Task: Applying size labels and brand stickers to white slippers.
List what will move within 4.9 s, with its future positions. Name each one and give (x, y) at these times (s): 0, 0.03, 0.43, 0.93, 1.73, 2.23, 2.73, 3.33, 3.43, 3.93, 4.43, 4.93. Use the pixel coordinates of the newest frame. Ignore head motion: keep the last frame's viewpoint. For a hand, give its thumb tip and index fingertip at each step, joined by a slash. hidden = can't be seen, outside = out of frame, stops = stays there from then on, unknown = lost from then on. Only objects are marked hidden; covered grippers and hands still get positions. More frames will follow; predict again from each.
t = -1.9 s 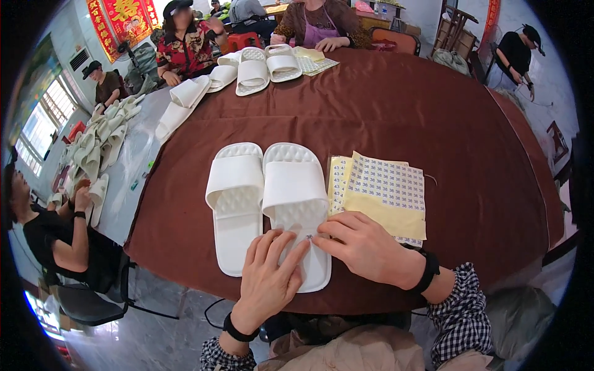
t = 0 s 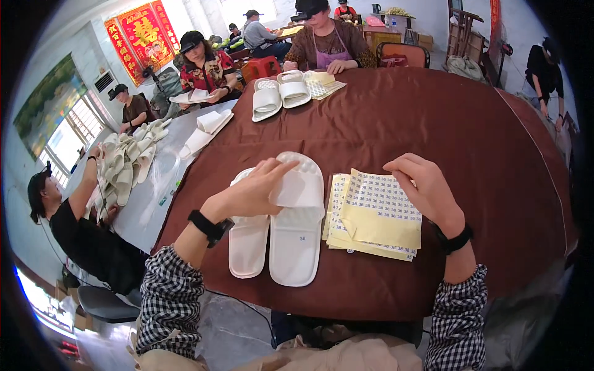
white slipper: (297, 219) (295, 217) (327, 231) (368, 229) (353, 202) (325, 212) (325, 223) (298, 218) stops
white slipper: (249, 225) (249, 225) (249, 225) (249, 225) (254, 230) (252, 245) (251, 256) (235, 240) (234, 237) (244, 231) (255, 231) (272, 231)
left hand: (277, 213)/(298, 162) (276, 211)/(298, 159) (315, 227)/(356, 167) (283, 207)/(294, 154) (240, 214)/(225, 190) (239, 235)/(220, 224) (245, 245)/(242, 215) (230, 233)/(250, 200) (229, 231)/(251, 197) (240, 228)/(260, 191) (244, 235)/(270, 199) (263, 229)/(287, 200)
right hand: (396, 173)/(391, 167) (394, 173)/(389, 166) (382, 179)/(378, 156) (399, 163)/(390, 168) (406, 153)/(397, 157) (382, 181)/(377, 179) (379, 186)/(369, 176) (323, 164)/(311, 154) (322, 174)/(311, 162) (382, 200)/(382, 174) (375, 209)/(373, 182) (392, 204)/(382, 178)

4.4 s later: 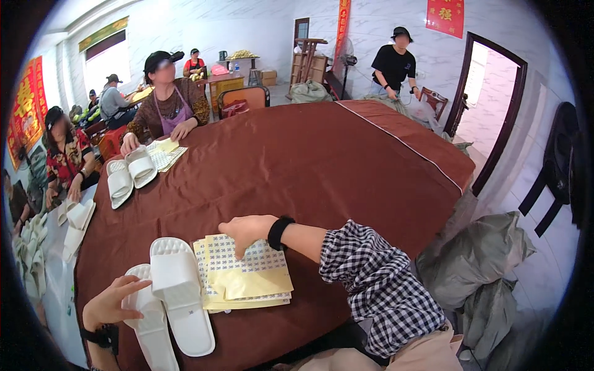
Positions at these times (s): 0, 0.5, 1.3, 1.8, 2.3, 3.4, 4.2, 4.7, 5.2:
white slipper: (181, 294) (181, 294) (223, 277) (217, 281) (204, 283) stops
white slipper: (150, 318) (163, 313) (176, 307) (169, 305) stops
left hand: (144, 324)/(148, 285) (156, 313)/(162, 281) (180, 299)/(178, 260) (173, 290)/(167, 256) (171, 287)/(166, 262) (180, 289)/(175, 263) (182, 289)/(177, 261) (185, 288)/(179, 260) (275, 327)/(270, 294)
right hand: (242, 260)/(231, 237) (255, 250)/(238, 229) (225, 266)/(211, 243) (222, 262)/(211, 247) (239, 241)/(230, 232) (272, 273)/(270, 264) (283, 281)/(280, 277) stops

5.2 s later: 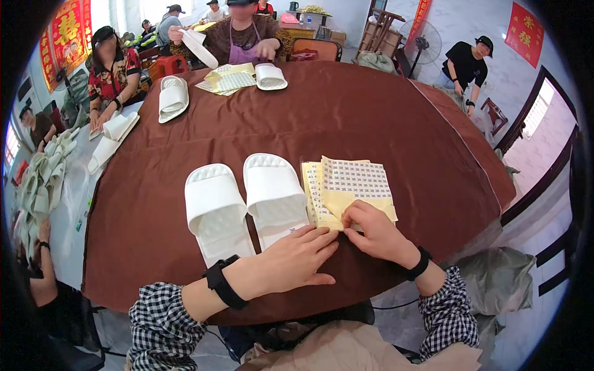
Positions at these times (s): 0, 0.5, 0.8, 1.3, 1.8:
small size sticker: hidden (348, 224) (351, 221) (256, 232) (238, 245)
left hand: (333, 281)/(336, 243) (328, 282)/(334, 242) (303, 265)/(316, 235) (202, 200)/(210, 192) (244, 289)/(239, 264)
right hand: (348, 229)/(350, 224) (351, 226)/(354, 223) (356, 221)/(355, 219) (268, 234)/(266, 226) (246, 244)/(245, 238)

